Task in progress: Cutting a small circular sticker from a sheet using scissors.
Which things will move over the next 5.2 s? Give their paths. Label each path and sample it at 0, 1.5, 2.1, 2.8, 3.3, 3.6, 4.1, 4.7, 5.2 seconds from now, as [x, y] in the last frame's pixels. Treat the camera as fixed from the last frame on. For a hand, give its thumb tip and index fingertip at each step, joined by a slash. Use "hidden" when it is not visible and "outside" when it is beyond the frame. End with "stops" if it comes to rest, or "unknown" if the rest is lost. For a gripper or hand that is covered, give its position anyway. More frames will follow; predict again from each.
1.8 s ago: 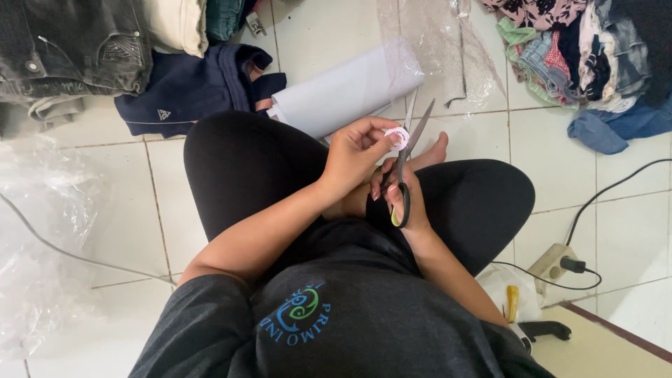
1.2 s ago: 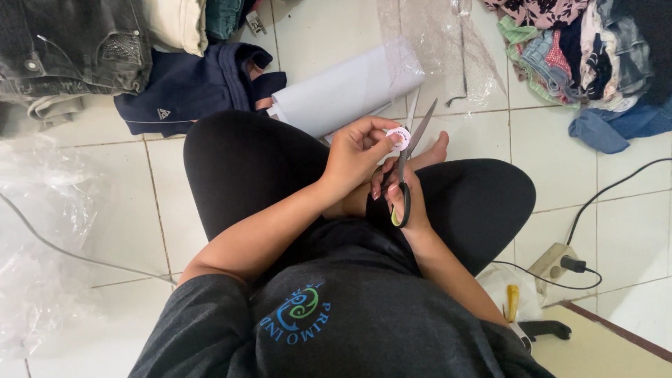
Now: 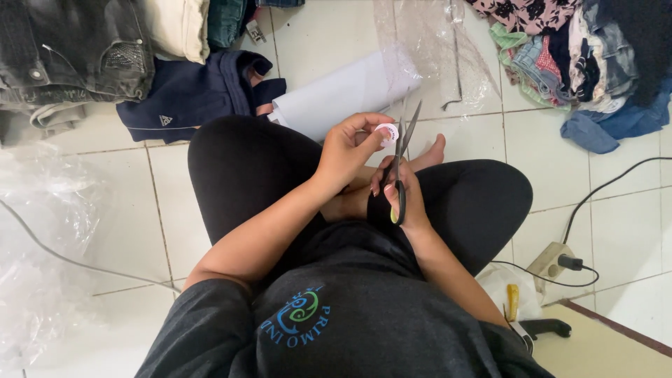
left hand: [385, 132]/[390, 120] [374, 127]/[378, 117] [378, 132]/[377, 114] [379, 130]/[379, 114] [380, 133]/[378, 116] [383, 134]/[383, 118] [386, 138]/[386, 121] stops
right hand: [388, 186]/[381, 166] [378, 179]/[381, 158] [377, 173]/[384, 159] [382, 177]/[377, 158] [380, 185]/[369, 161] [385, 186]/[371, 161] stops

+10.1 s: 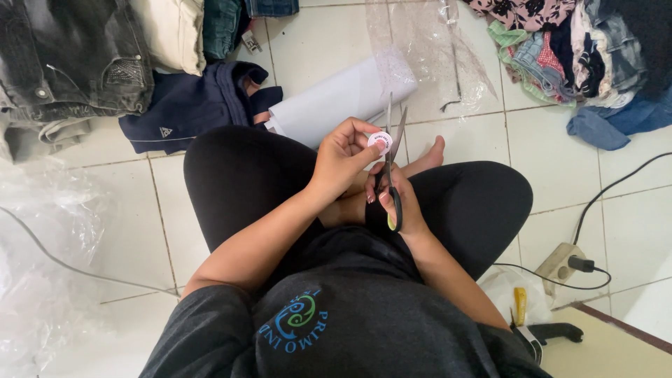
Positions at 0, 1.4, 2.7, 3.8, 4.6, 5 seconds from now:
left hand: [383, 146]/[380, 131] [383, 149]/[380, 135] [384, 147]/[380, 136] [386, 148]/[382, 135] [366, 135]/[370, 125] [375, 147]/[377, 125]

